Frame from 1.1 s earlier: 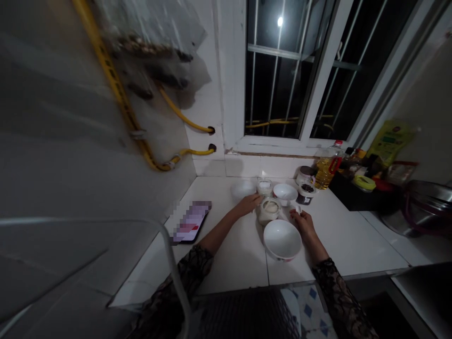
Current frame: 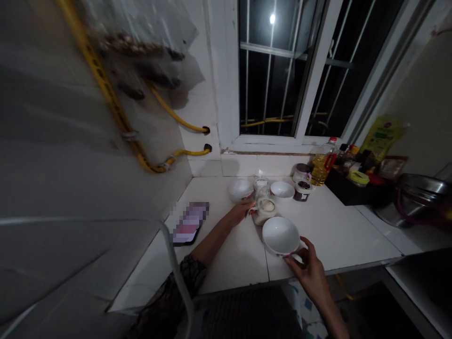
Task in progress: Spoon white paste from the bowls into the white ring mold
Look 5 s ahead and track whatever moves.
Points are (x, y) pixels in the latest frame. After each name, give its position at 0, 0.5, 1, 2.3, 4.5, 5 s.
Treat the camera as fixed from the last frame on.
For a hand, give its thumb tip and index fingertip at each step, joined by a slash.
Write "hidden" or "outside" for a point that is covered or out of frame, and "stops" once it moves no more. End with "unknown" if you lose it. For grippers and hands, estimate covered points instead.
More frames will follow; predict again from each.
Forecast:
white ceramic bowl with pink pattern: (281, 236) (277, 219) (272, 214) stops
clear jar with white ring rim and hinged lid: (266, 211) (259, 203) (258, 197) (276, 194) (271, 198) (269, 195)
small white plastic spoon: (303, 245) (293, 225) (299, 223) (296, 229) (276, 160) (260, 177)
left hand: (258, 202)/(256, 210) (250, 196)/(242, 204) (263, 188)/(252, 192) (288, 210)/(281, 213) (290, 215)/(291, 222) (285, 212)/(283, 223)
right hand: (287, 258)/(298, 238) (279, 234)/(291, 217) (291, 220)/(289, 218) (287, 228)/(286, 245) (277, 169)/(262, 165) (267, 179)/(262, 179)

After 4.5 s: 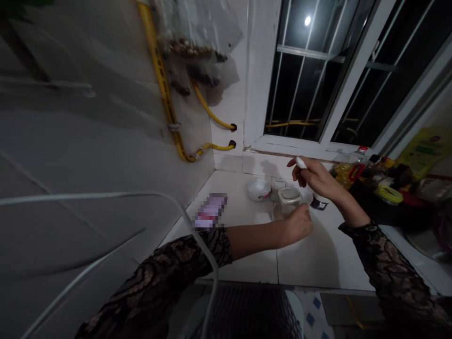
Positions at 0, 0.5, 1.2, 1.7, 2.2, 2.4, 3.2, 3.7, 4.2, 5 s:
clear jar with white ring rim and hinged lid: (290, 202) (291, 198) (290, 197) (276, 192) (269, 204) (272, 207) (270, 203) (262, 209) (255, 214) (260, 212)
small white plastic spoon: (302, 165) (281, 179) (300, 161) (310, 196) (303, 200) (309, 199) (288, 201) (307, 208) (303, 213) (300, 215)
left hand: (307, 223)/(307, 230) (303, 218)/(300, 229) (301, 208)/(299, 212) (272, 182)/(263, 190) (258, 192)/(251, 200) (259, 196)/(253, 203) (265, 191)/(258, 201) (253, 192)/(249, 200) (253, 188)/(252, 198) (255, 192)/(255, 198)
right hand: (301, 173)/(287, 167) (289, 182)/(284, 182) (293, 174)/(288, 168) (302, 197)/(310, 204) (306, 202)/(304, 208) (316, 204)/(309, 203) (298, 214)/(291, 211) (316, 212)/(313, 215) (311, 213)/(310, 214) (309, 217)/(309, 214)

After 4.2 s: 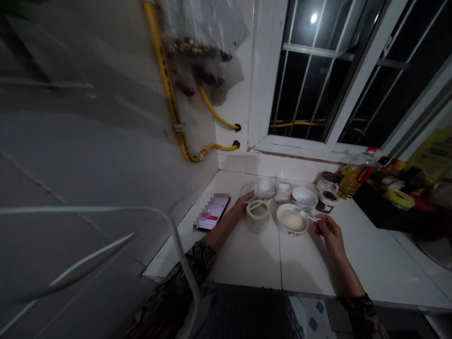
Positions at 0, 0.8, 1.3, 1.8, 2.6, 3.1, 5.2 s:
clear jar with white ring rim and hinged lid: (258, 216) (263, 214) hidden hidden (266, 209) stops
small white plastic spoon: (308, 217) (302, 219) (301, 220) (300, 212) (302, 211) (300, 212) (298, 212)
right hand: (316, 217)/(315, 217) (313, 220)/(314, 218) (312, 220)/(313, 216) (304, 213)/(307, 213) (315, 206)/(312, 211) (303, 216)/(305, 211) unknown

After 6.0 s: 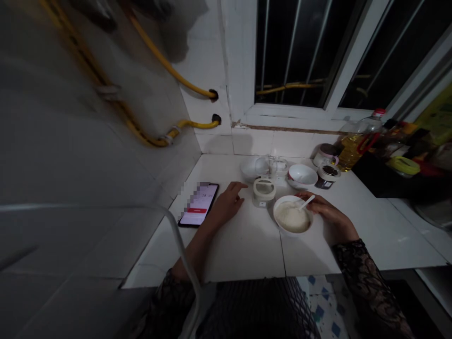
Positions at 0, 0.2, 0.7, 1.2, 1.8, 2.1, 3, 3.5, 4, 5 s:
small white plastic spoon: (306, 203) (306, 203) (306, 203) (306, 203) (306, 203) (306, 203) (303, 200) (299, 193) stops
left hand: (241, 199)/(248, 190) (248, 204)/(249, 203) (275, 232)/(279, 222) (274, 229)/(282, 221) (272, 228)/(282, 216) (253, 200)/(260, 189) (255, 191)/(258, 186) stops
right hand: (306, 208)/(295, 196) (305, 207)/(295, 194) (305, 206)/(296, 194) (305, 203)/(297, 194) (303, 200)/(296, 194) (303, 200)/(296, 195) (305, 192)/(304, 195) (303, 179)/(301, 186) (298, 184)/(297, 190) (303, 183)/(301, 186)

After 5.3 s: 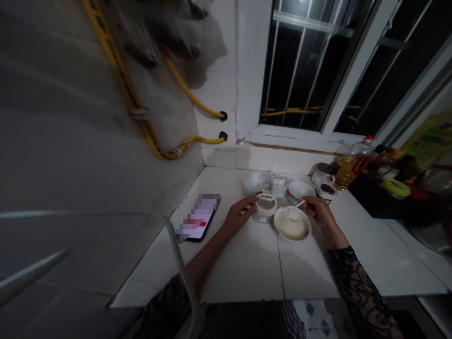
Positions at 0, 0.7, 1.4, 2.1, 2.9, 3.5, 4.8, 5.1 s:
small white plastic spoon: (296, 207) (270, 202) (291, 211) (295, 209) (293, 205) (281, 200) (292, 210) (293, 210)
right hand: (304, 198)/(301, 200) (280, 204)/(275, 206) (298, 197)/(296, 204) (301, 198)/(299, 202) (301, 196)/(299, 199) (295, 197)/(290, 203) (297, 200)/(297, 204) (298, 199)/(301, 206)

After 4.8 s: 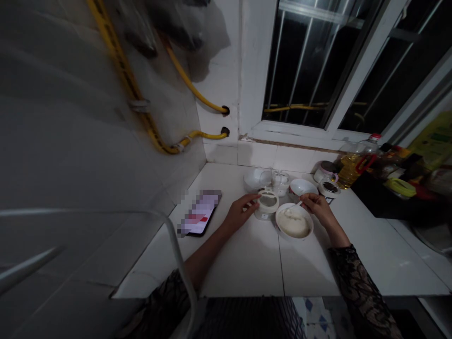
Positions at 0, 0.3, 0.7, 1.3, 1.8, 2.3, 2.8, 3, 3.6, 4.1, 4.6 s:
small white plastic spoon: (294, 208) (295, 208) (294, 209) (290, 198) (276, 201) (298, 205) (296, 208) (299, 207) (299, 205) (283, 197) (280, 197)
right hand: (299, 197)/(299, 202) (300, 196)/(303, 204) (301, 196)/(310, 208) (301, 188)/(306, 201) (288, 199)/(288, 205) (307, 194)/(316, 206) (298, 202)/(309, 210) (302, 197)/(312, 209) (304, 196)/(311, 207) (300, 188)/(302, 203) (294, 197)/(295, 205)

